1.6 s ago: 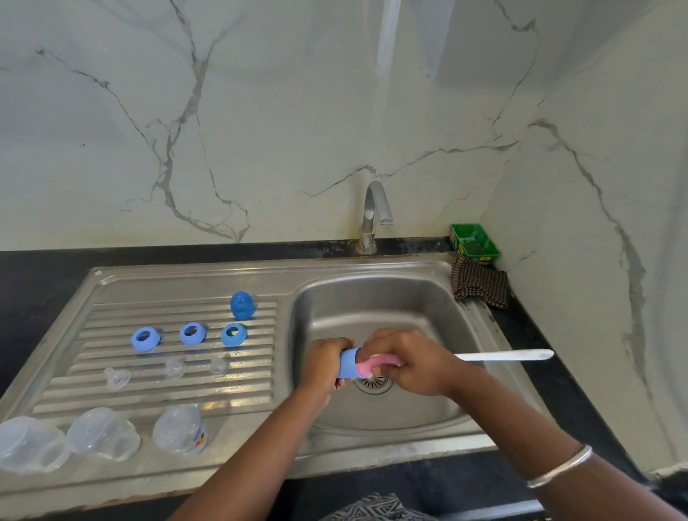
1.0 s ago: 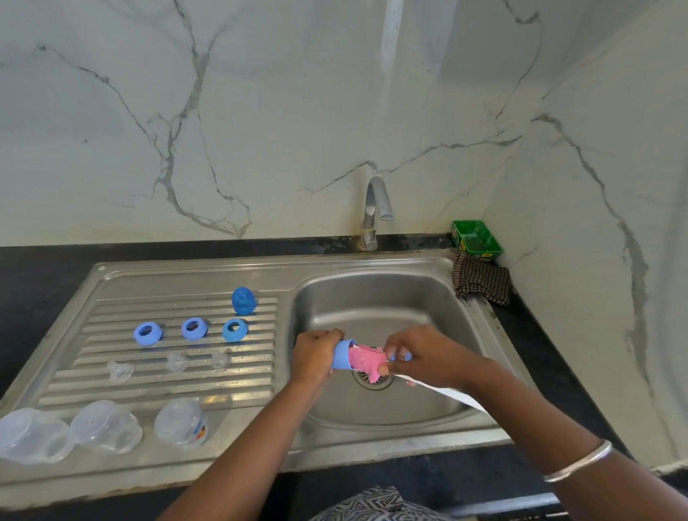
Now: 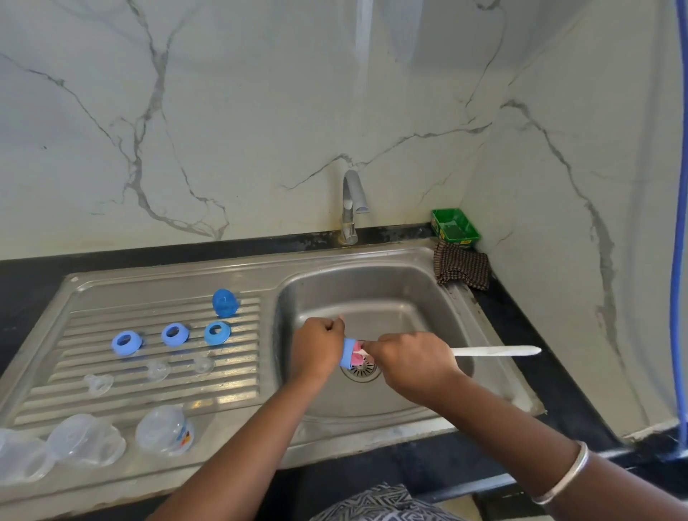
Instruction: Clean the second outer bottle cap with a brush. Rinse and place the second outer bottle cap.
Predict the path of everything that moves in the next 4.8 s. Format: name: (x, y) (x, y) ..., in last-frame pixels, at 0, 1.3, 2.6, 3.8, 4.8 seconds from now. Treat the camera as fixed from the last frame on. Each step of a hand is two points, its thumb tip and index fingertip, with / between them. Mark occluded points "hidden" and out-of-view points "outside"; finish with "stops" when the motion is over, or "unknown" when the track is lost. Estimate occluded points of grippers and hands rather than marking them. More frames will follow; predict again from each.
light blue outer bottle cap: (347, 353) (343, 341) (343, 331) (393, 294) (362, 264)
pink sponge bottle brush with white handle: (446, 352) (433, 335) (368, 323) (499, 246) (458, 190)
left hand: (338, 318)/(333, 347) (330, 307)/(337, 332) (341, 300)/(347, 318) (406, 286)/(398, 291) (373, 270)/(362, 259)
right hand: (381, 353)/(369, 350) (372, 352)/(361, 342) (371, 350)/(365, 359) (490, 286)/(489, 286) (356, 225)/(350, 234)

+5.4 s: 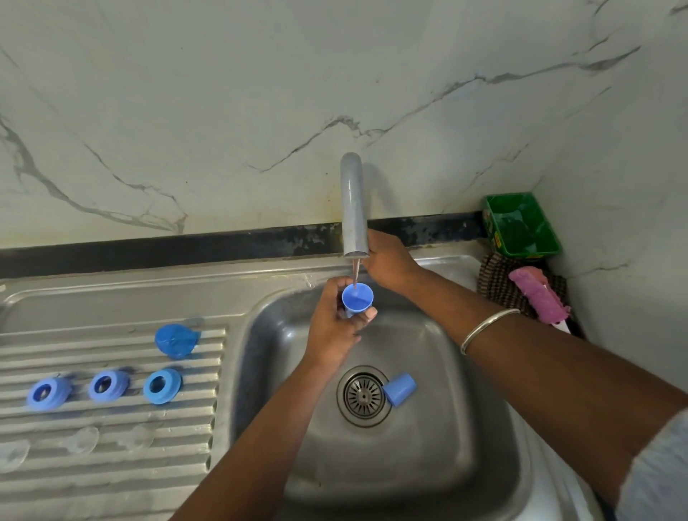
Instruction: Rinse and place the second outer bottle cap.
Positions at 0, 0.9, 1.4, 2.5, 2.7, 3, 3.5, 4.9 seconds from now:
light blue outer bottle cap: (357, 298) (352, 308) (347, 314) (345, 308) (352, 306) (360, 306) (334, 322) (339, 407)
left hand: (373, 310)/(360, 290) (337, 343)/(344, 309) (315, 340)/(321, 323) (338, 289)/(358, 306) (347, 294)/(366, 310) (358, 298)/(374, 307) (355, 325)/(335, 308) (282, 458)/(290, 444)
right hand: (354, 245)/(356, 255) (343, 321)/(348, 306) (340, 307)/(351, 299) (347, 237)/(354, 246) (348, 245)/(354, 246) (344, 245)/(352, 246) (356, 237)/(361, 250) (336, 427)/(340, 393)

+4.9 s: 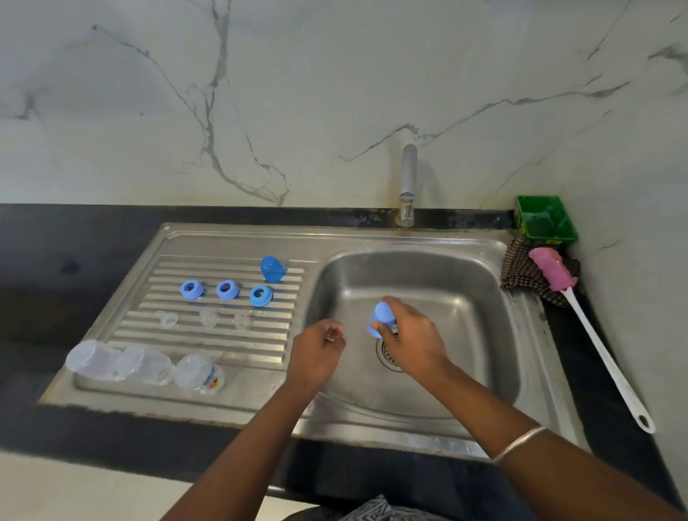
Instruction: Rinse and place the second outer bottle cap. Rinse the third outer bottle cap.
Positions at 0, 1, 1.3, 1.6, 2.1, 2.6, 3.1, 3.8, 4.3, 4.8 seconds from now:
light blue outer bottle cap: (382, 318) (233, 254) (236, 260) stops
light blue outer bottle cap: (432, 357) (432, 357) (432, 357) (432, 357) (432, 357) (432, 357) (426, 355) (389, 317) (392, 257) (397, 255)
left hand: (339, 338)/(345, 332) (288, 323)/(294, 317) (292, 325)/(298, 319) (291, 325)/(298, 318) (304, 321)/(311, 319) (365, 332)/(372, 328) (386, 340)/(392, 338) (405, 303)/(392, 309) (408, 259)/(396, 246) (412, 258)/(404, 241)
right hand: (378, 325)/(384, 308) (233, 256)/(230, 241) (235, 260)/(235, 250) (237, 267)/(236, 247) (338, 266)/(340, 257) (434, 360)/(430, 331) (438, 360)/(433, 346) (389, 314)/(391, 308) (409, 203)/(403, 201) (402, 206)/(404, 218)

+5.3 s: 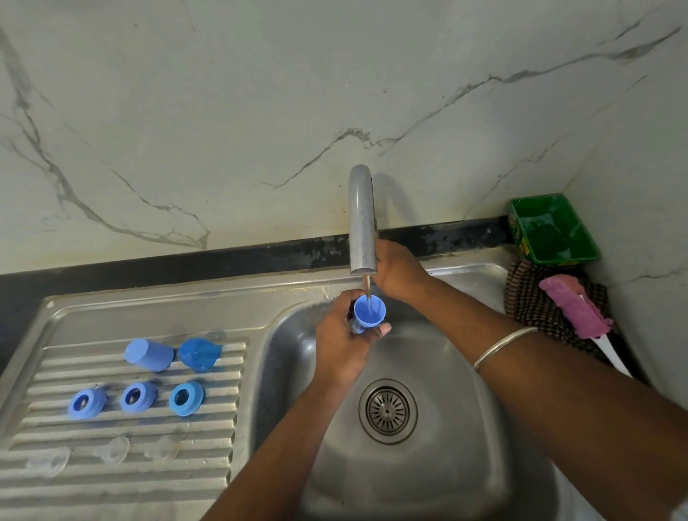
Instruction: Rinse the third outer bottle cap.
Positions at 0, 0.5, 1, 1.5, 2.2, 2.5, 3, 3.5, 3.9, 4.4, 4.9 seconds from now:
light blue outer bottle cap: (369, 312) (369, 314) (362, 317) (376, 323) (376, 327) (372, 323) (375, 328) (368, 332) (384, 324) (375, 320) (376, 376)
chrome faucet handle: (378, 252) (377, 246) (377, 246) (377, 246) (377, 246) (377, 246) (377, 246) (377, 246) (377, 246) (371, 239) (371, 247)
left hand: (389, 325)/(374, 301) (385, 331)/(367, 303) (356, 350)/(362, 312) (369, 313)/(376, 326) (346, 346)/(362, 335) (331, 353)/(337, 334) (339, 360)/(347, 344) (364, 328)/(370, 330) (379, 305)/(375, 330) (376, 308)/(392, 331) (392, 393)/(374, 377)
right hand: (358, 251)/(362, 259) (365, 333)/(371, 298) (356, 333)/(360, 320) (380, 310)/(374, 316) (361, 347)/(371, 327) (360, 342)/(368, 320) (362, 345)/(370, 325) (373, 330)/(367, 325) (406, 274)/(405, 275) (365, 248)/(370, 243) (393, 306)/(398, 319)

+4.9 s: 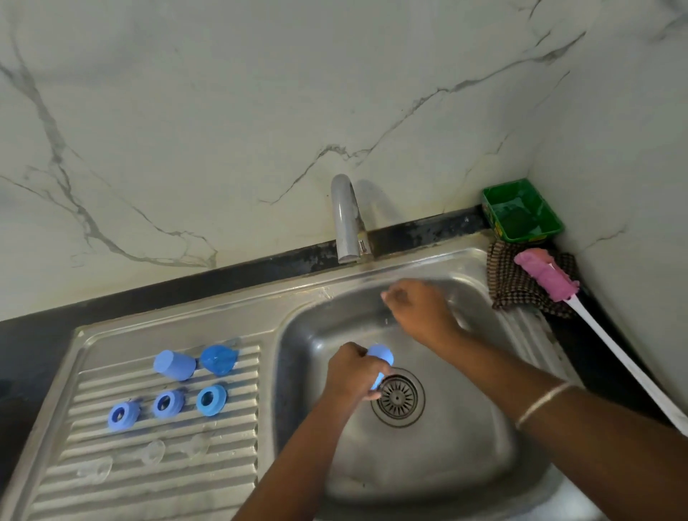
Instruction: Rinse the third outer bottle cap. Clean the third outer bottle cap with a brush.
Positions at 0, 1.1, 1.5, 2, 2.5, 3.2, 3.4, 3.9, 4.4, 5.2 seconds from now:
light blue outer bottle cap: (380, 362) (416, 404) (398, 403) (373, 413) (348, 424) (346, 422) (336, 428) (317, 428) (329, 431) (350, 415)
pink sponge bottle brush with white handle: (592, 323) (624, 329) (543, 376) outside outside outside outside outside outside outside
left hand: (393, 370)/(376, 359) (417, 396)/(410, 390) (394, 393)/(401, 390) (354, 385)/(385, 383) (323, 400)/(351, 403) (324, 393)/(362, 404) (311, 392)/(351, 397) (298, 391)/(333, 410) (317, 388)/(348, 403) (325, 393)/(357, 396)
right hand: (385, 293)/(391, 305) (551, 300)/(553, 264) (487, 352)/(483, 299) (386, 418)/(369, 366) (363, 441)/(341, 396) (365, 424)/(351, 384) (352, 432)/(330, 397) (357, 474)/(322, 453) (343, 445)/(326, 410) (367, 424)/(359, 388)

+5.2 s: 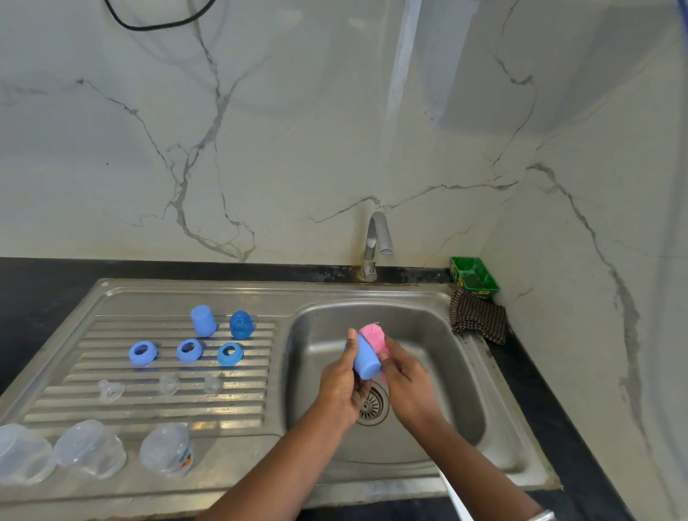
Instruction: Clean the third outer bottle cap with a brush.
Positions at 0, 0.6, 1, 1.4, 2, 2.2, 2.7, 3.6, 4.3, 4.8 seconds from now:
light blue outer bottle cap: (365, 357) (348, 360) (351, 367) (345, 376) (360, 384) (354, 368) (348, 368) (349, 363) (352, 364) (366, 356)
pink sponge bottle brush with white handle: (380, 349) (369, 359) (364, 357) (392, 371) (472, 379) (465, 385) (457, 390) (413, 405) (455, 391) (398, 378)
left hand: (355, 334)/(369, 349) (333, 346)/(354, 355) (349, 343)/(356, 350) (339, 351)/(346, 362) (371, 359)/(368, 373) (367, 350)/(359, 350) (352, 337)/(347, 363) (366, 345)/(357, 352) (363, 333)/(351, 357) (370, 339)/(367, 346)
right hand: (382, 355)/(378, 336) (369, 372)/(367, 337) (369, 378)/(363, 341) (390, 377)/(380, 358) (397, 389)/(371, 372) (397, 381)/(388, 357) (379, 377)/(365, 374) (380, 386)/(372, 394) (383, 378)/(375, 370) (384, 370)/(380, 376)

